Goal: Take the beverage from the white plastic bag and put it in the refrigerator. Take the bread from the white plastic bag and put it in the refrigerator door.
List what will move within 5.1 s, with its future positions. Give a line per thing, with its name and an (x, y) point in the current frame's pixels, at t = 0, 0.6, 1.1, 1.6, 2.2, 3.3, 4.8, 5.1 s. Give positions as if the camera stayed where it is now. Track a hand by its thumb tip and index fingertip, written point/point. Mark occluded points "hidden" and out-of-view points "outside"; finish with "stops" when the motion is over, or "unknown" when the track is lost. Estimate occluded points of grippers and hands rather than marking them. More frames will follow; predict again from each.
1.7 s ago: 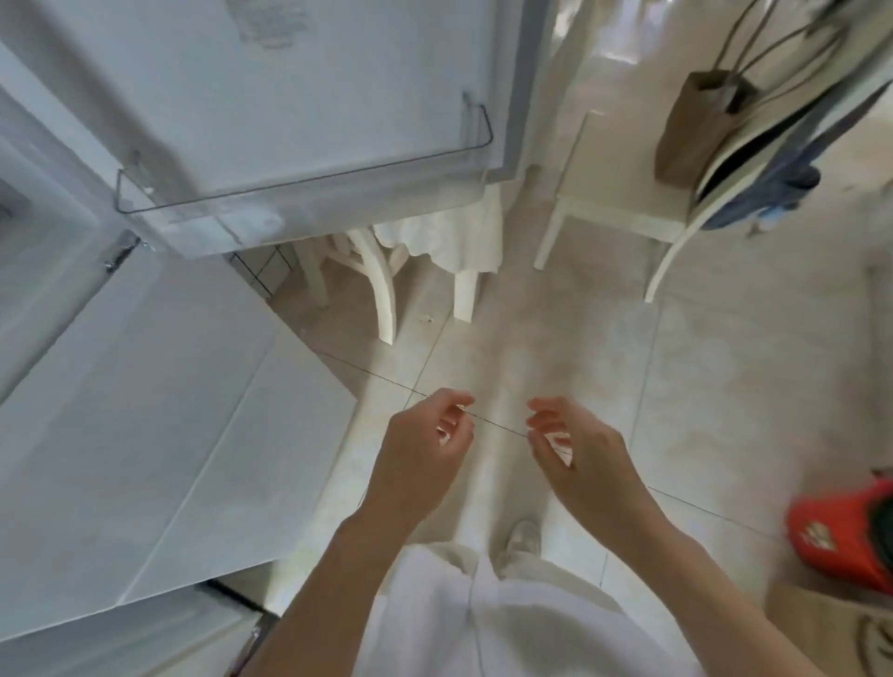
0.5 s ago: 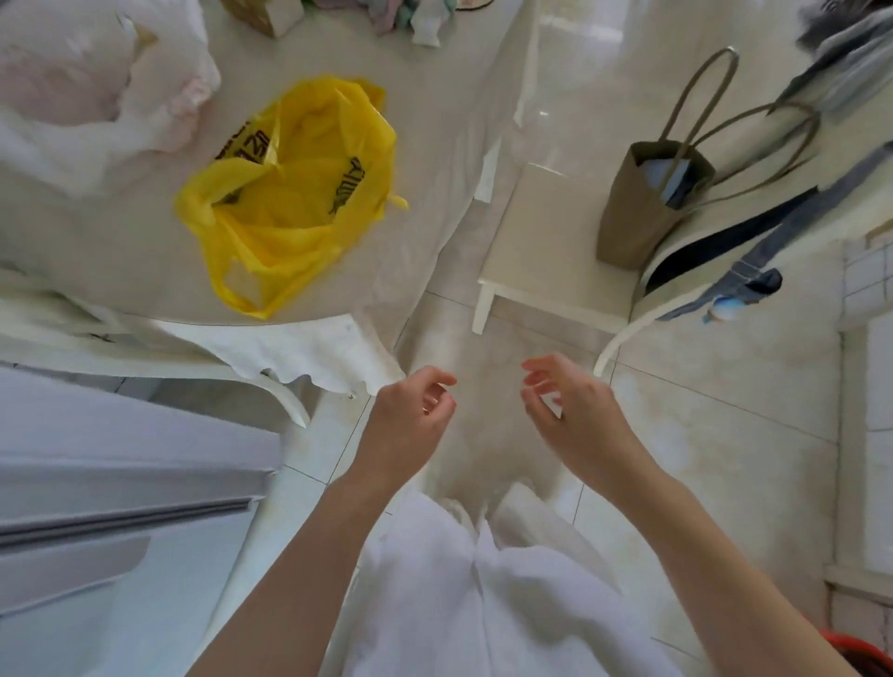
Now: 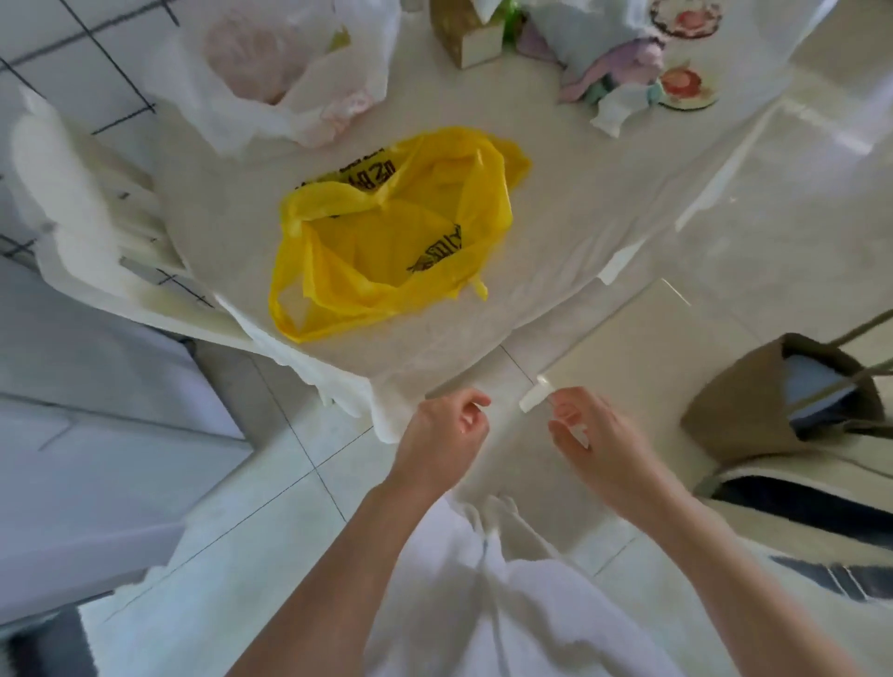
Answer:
wrapped round bread bun: hidden hidden (311, 79) (311, 79) (311, 79) (323, 86) (289, 58) (292, 134)
wrapped round bread bun: hidden hidden hidden hidden (362, 17) hidden (336, 2) (342, 76)
left hand: (482, 411)/(490, 401) (385, 214)/(388, 209) (325, 110)/(329, 110) (301, 21)/(310, 63) (352, 101)/(357, 126) (335, 89)/(306, 72) (313, 60)/(266, 47) (328, 133)/(264, 123)
right hand: (551, 425)/(550, 401) (470, 204)/(464, 192) (399, 87)/(391, 83) (322, 12)/(322, 8) (391, 79)/(380, 39) (354, 34)/(340, 19) (346, 52)/(321, 4) (352, 125)/(321, 78)

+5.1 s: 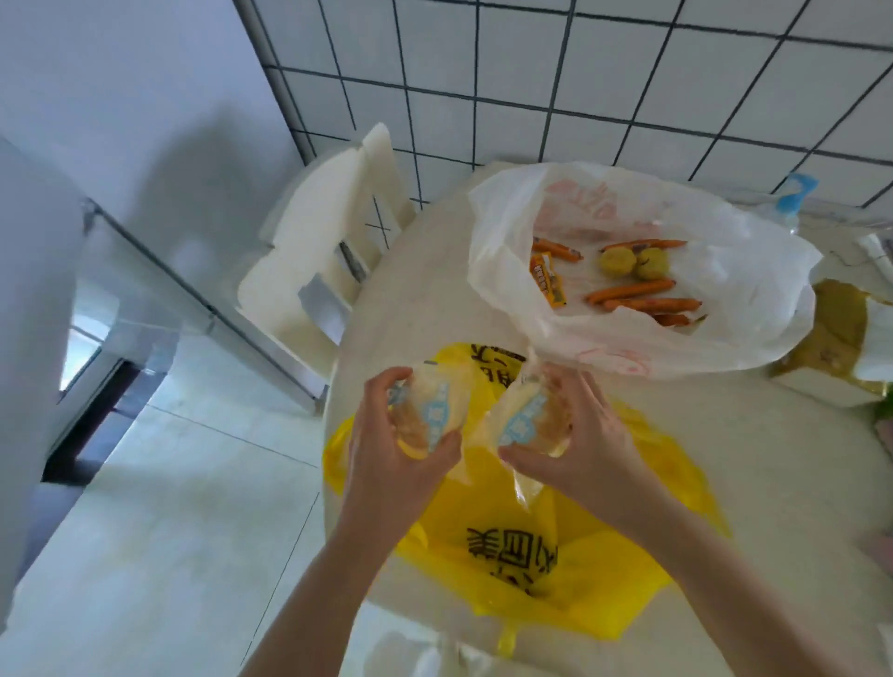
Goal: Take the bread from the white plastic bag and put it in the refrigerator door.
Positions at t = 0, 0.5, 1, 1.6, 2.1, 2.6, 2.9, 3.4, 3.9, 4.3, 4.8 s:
wrapped round bread bun: (428, 409) outside outside outside outside outside outside outside outside hidden hidden
wrapped round bread bun: (527, 419) outside outside outside outside outside outside outside hidden hidden hidden
left hand: (464, 437)/(416, 377) outside outside outside outside outside outside outside unknown
right hand: (497, 453)/(530, 367) outside outside outside outside outside outside outside unknown

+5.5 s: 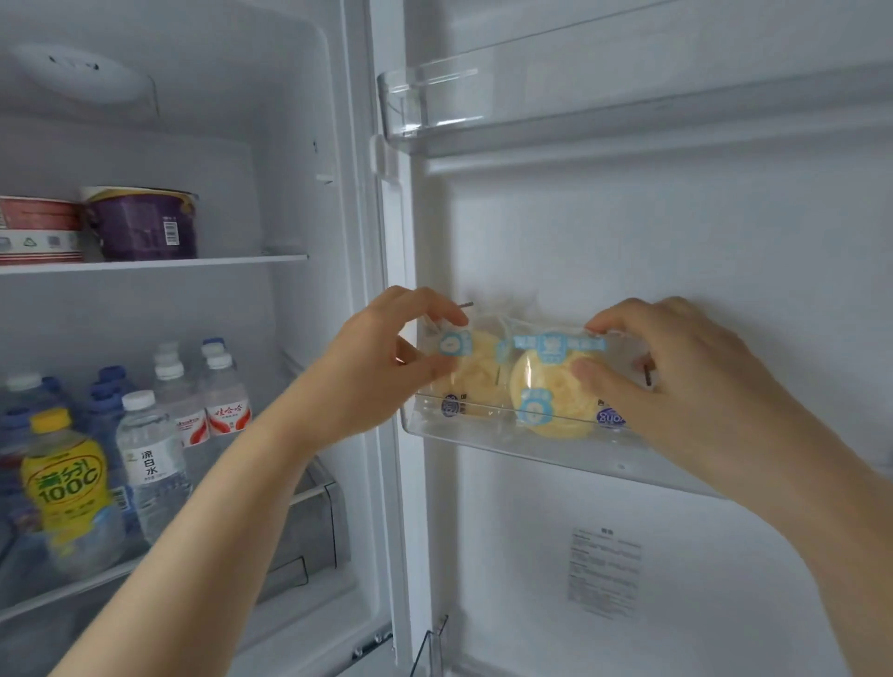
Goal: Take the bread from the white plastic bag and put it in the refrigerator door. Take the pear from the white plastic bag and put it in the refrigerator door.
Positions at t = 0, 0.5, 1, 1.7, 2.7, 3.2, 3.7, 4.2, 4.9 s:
left hand: (454, 356)/(469, 321) (440, 370)/(463, 329) (428, 492)/(457, 454) outside outside outside (865, 636)/(858, 635) (723, 531)/(717, 528) (639, 466)/(635, 468)
right hand: (575, 362)/(580, 329) (578, 364)/(598, 307) (513, 508)/(503, 451) outside outside outside outside/(890, 609) (771, 523)/(758, 522) (670, 459)/(660, 459)

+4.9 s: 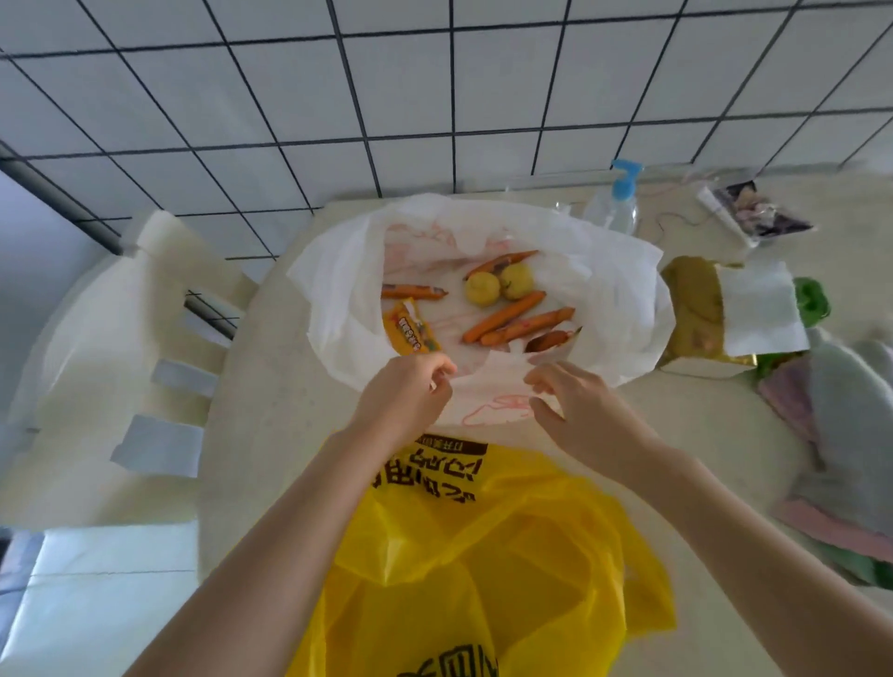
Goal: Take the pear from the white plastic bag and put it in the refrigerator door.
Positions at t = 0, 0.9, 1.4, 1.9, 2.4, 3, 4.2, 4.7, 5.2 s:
yellow pear: (483, 288) (485, 289) (473, 318) (327, 528) outside hidden outside outside outside
yellow pear: (516, 281) (509, 279) (518, 309) (408, 518) outside outside outside hidden outside
left hand: (446, 374)/(455, 366) (495, 303)/(491, 264) (493, 330)/(469, 297) (371, 545)/(317, 506) outside unknown
right hand: (530, 397)/(524, 379) (518, 288)/(513, 258) (508, 331)/(519, 285) (393, 563)/(385, 490) outside unknown

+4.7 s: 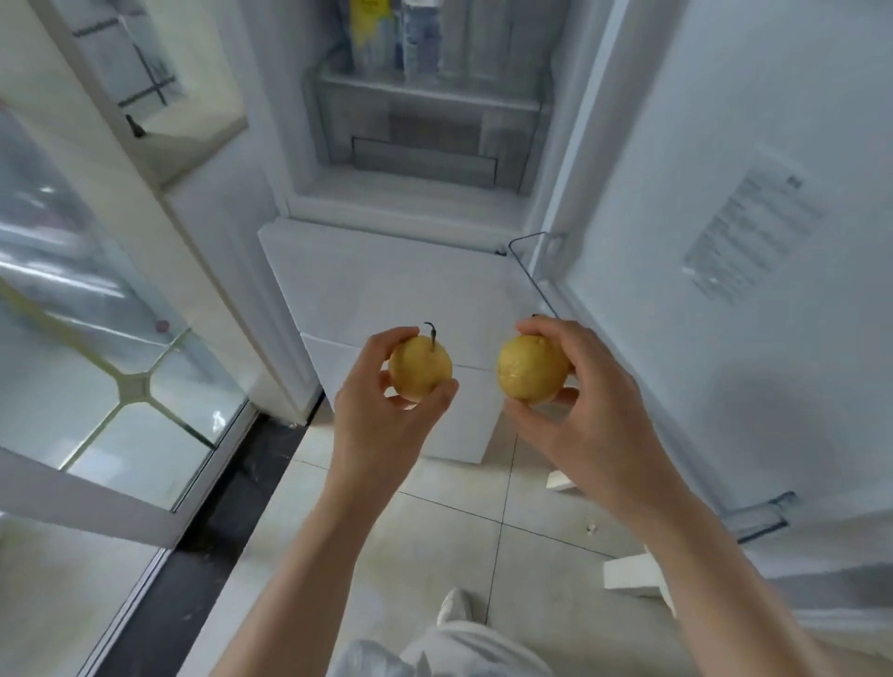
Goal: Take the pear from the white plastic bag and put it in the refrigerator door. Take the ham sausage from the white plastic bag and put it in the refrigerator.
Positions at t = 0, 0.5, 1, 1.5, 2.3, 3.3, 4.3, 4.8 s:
yellow pear: (420, 367) (529, 258) (559, 258) (529, 285) (533, 263) hidden hidden hidden
yellow pear: (532, 367) (639, 313) (583, 313) (559, 302) (570, 285) hidden hidden hidden
left hand: (456, 382)/(424, 335) (556, 276)/(543, 226) (557, 276)/(582, 245) (561, 274)/(569, 269) (521, 349)/(538, 351) outside outside outside
right hand: (502, 403)/(517, 329) (609, 339)/(634, 277) (573, 321)/(580, 282) (552, 293)/(578, 280) (542, 370)/(543, 355) outside outside outside

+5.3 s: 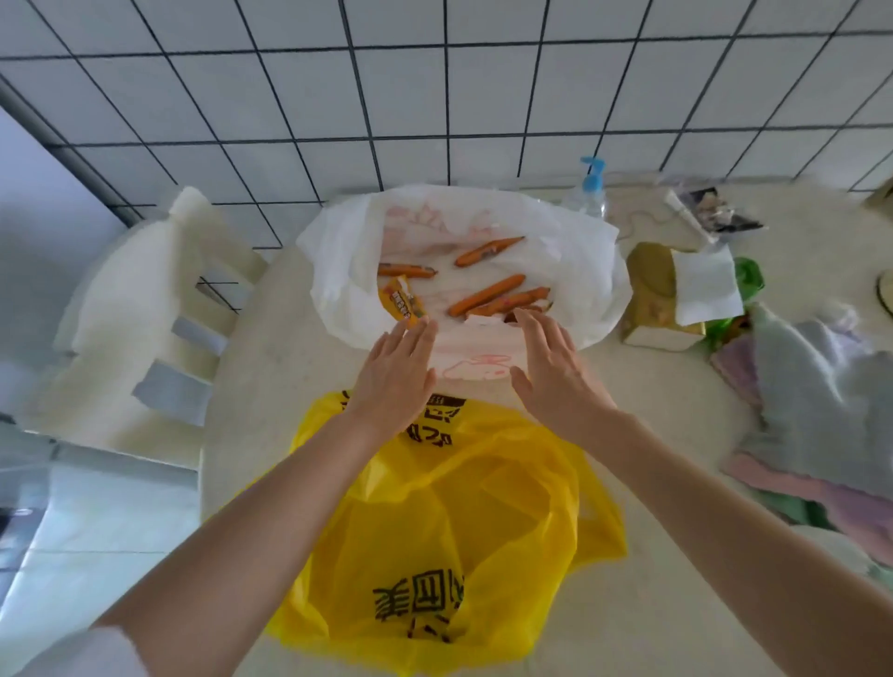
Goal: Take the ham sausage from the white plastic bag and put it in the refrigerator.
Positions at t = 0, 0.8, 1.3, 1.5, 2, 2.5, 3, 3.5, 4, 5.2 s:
bunch of ham sausages with orange snack packet: (402, 290) (402, 290) (412, 303) (417, 302) (424, 302) (492, 266) (482, 277) (452, 295) (448, 288) outside
bunch of ham sausages with orange snack packet: (502, 299) (502, 299) (493, 298) (489, 296) (487, 306) (489, 322) (488, 323) (487, 327) (498, 312) (381, 594)
left hand: (433, 364)/(430, 315) (408, 321)/(422, 310) (411, 286)/(416, 280) (410, 278)/(415, 264) (410, 295)/(419, 278) (491, 280)/(490, 250) (480, 295)/(483, 258) (455, 315)/(436, 283) (451, 300)/(437, 286) (277, 667)/(283, 657)
right hand: (513, 363)/(520, 305) (497, 326)/(508, 301) (497, 332)/(497, 294) (490, 312)/(490, 286) (505, 300)/(497, 283) (505, 319)/(500, 301) (508, 322)/(501, 300) (508, 330)/(500, 303) (513, 315)/(505, 297) (339, 652)/(358, 618)

